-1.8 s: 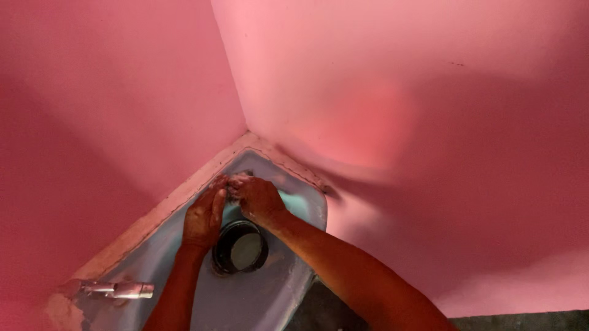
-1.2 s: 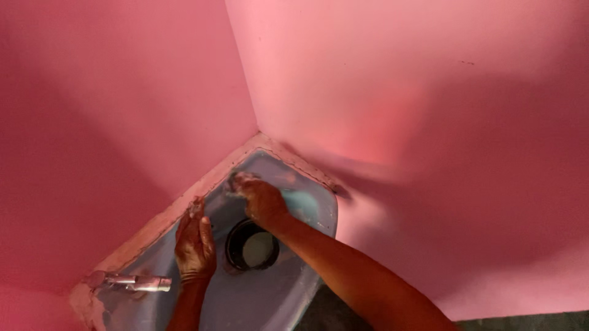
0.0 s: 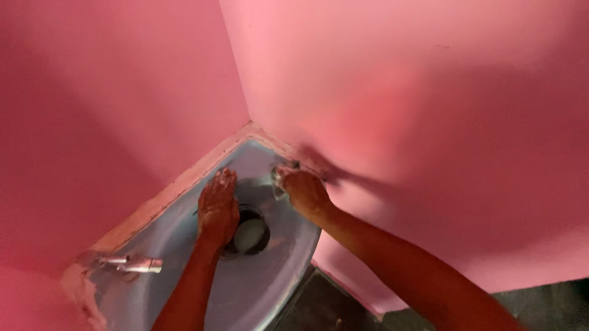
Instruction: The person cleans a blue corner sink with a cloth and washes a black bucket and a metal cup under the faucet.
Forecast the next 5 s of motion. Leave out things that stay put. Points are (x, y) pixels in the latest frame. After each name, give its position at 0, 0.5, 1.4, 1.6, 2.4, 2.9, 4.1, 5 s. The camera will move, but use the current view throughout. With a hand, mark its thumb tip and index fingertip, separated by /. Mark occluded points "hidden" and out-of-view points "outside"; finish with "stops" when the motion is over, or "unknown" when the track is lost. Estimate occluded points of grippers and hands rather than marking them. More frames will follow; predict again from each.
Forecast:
black plastic container: (248, 231) (248, 231) (246, 232) (247, 246) (241, 226) (240, 224) (223, 237) (231, 239)
soapy gray-green scrubbing cloth: (283, 177) (248, 179) (264, 161) (232, 186) (239, 179) (293, 211) (277, 223) (282, 212)
left hand: (234, 199)/(232, 173) (237, 222)/(232, 199) (228, 221)/(225, 215) (231, 226)/(228, 222) (232, 229)/(236, 233) (228, 233)/(232, 227) (215, 250)/(214, 245) (221, 250)/(223, 245)
right hand: (285, 187)/(274, 182) (262, 191)/(246, 185) (270, 174)/(262, 163) (236, 206)/(224, 197) (260, 189)/(238, 178) (292, 218)/(292, 212) (261, 268)/(264, 256) (283, 202)/(282, 200)

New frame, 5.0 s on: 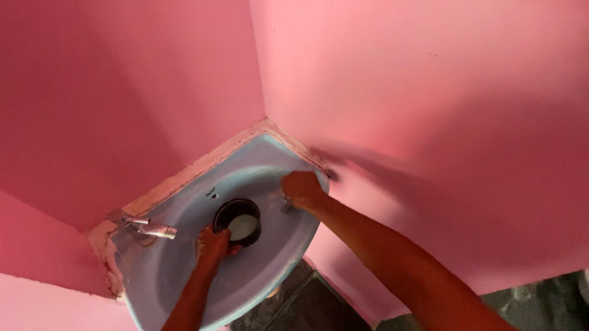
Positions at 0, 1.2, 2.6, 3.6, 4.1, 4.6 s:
black plastic container: (237, 222) (229, 188) (266, 139) stops
soapy gray-green scrubbing cloth: (287, 202) (265, 155) (261, 213) (266, 205) (241, 267) (281, 187)
left hand: (226, 231)/(227, 227) (217, 205)/(219, 197) (250, 151)/(251, 145) (265, 164)/(237, 159) (226, 278)/(218, 253) (207, 281)/(210, 258)
right hand: (289, 193)/(288, 191) (264, 163)/(262, 158) (270, 222)/(258, 211) (272, 208)/(260, 201) (269, 232)/(273, 231) (263, 218)/(265, 213)

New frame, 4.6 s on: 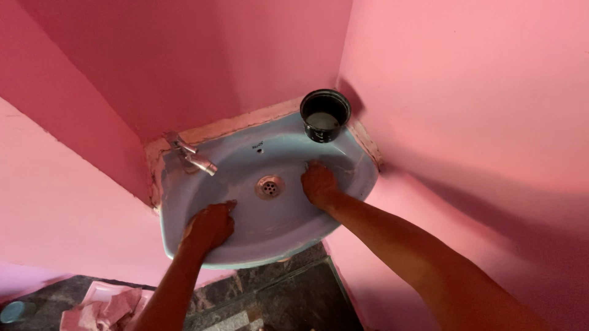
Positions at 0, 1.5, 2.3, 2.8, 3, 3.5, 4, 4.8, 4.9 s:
soapy gray-green scrubbing cloth: (310, 166) (233, 196) (225, 207) (217, 198) (214, 195) (204, 184) (210, 177) (208, 166) (208, 163)
left hand: (226, 220)/(233, 203) (192, 211)/(216, 193) (198, 202)/(217, 192) (198, 190)/(202, 184) (200, 184)/(201, 174) (200, 189)/(180, 158) (202, 183)/(186, 164) (191, 177)/(183, 159) (175, 172)/(186, 157)
right hand: (285, 188)/(288, 185) (231, 209)/(232, 204) (231, 220)/(231, 216) (199, 199)/(201, 201) (204, 184)/(205, 183) (214, 190)/(210, 188) (220, 177)/(215, 167) (215, 174)/(217, 176) (210, 171)/(208, 180)

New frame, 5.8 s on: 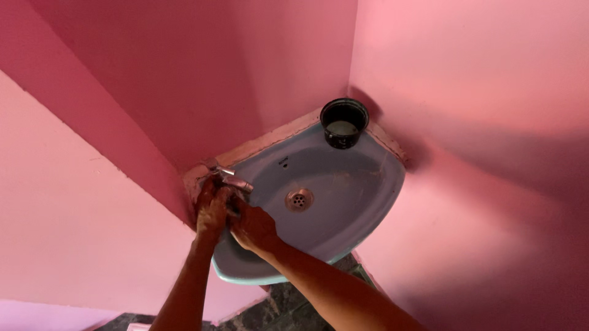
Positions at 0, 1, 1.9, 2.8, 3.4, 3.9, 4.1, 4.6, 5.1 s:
soapy gray-green scrubbing cloth: (235, 203) (257, 201) (225, 177) (217, 180) (216, 182) (219, 186) (218, 187) (212, 192) (239, 173)
left hand: (225, 192)/(223, 178) (230, 197)/(215, 171) (216, 185)/(211, 170) (217, 186)/(213, 189) (218, 193)/(216, 196) (221, 187)/(224, 194) (221, 194)/(224, 200) (221, 205)/(223, 209) (216, 198)/(206, 176)
right hand: (230, 215)/(232, 200) (259, 190)/(256, 195) (237, 166)/(226, 157) (228, 173)/(223, 167) (237, 173)/(228, 170) (233, 181)/(227, 173) (236, 177)/(227, 174) (224, 178)/(221, 178) (248, 178)/(244, 175)

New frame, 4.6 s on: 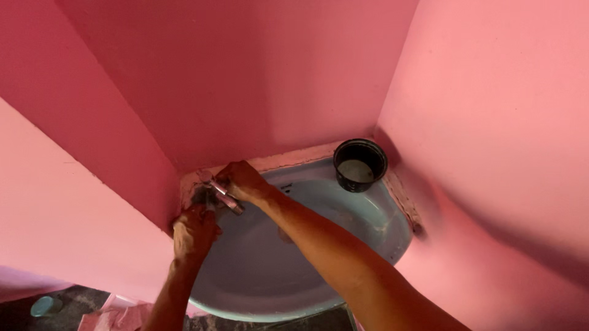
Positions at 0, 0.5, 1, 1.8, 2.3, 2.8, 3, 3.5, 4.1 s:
soapy gray-green scrubbing cloth: (204, 197) (237, 185) (233, 182) (245, 193) (253, 200) (231, 183) (235, 195) (211, 166) (212, 168)
left hand: (211, 213)/(212, 217) (206, 207)/(202, 183) (211, 217)/(192, 186) (199, 191)/(207, 189) (185, 176)/(201, 165) (218, 164)/(210, 161) (216, 167)/(212, 165) (222, 169)/(218, 157) (188, 154)/(218, 159)
right hand: (220, 185)/(217, 183) (245, 192)/(242, 188) (245, 200)/(238, 193) (210, 223)/(210, 216) (255, 198)/(254, 193) (234, 186)/(231, 175) (235, 181)/(231, 171) (224, 167)/(212, 158) (220, 181)/(204, 164)

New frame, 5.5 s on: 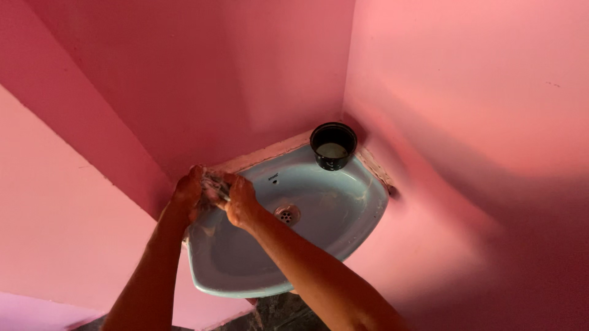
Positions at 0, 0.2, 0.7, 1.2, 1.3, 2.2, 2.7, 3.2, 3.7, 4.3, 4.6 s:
soapy gray-green scrubbing cloth: (215, 188) (206, 185) (216, 190) (225, 195) (223, 196) (230, 202) (231, 201) (209, 194) (214, 200) (219, 206) (222, 208)
left hand: (201, 163)/(218, 174) (201, 163)/(217, 174) (201, 168)/(213, 170) (196, 179)/(214, 178) (198, 180)/(215, 179) (210, 191)/(201, 179) (216, 184)/(206, 179) (199, 204)/(196, 189) (197, 205)/(193, 188) (209, 201)/(208, 182) (215, 214)/(214, 192)
right hand: (227, 169)/(217, 171) (210, 193)/(206, 188) (199, 174)/(194, 170) (235, 206)/(229, 191) (230, 206)/(221, 195) (229, 185)/(231, 201) (224, 191)/(227, 203) (212, 218)/(210, 195) (198, 212)/(197, 197) (202, 227)/(198, 201) (199, 225)/(199, 209)

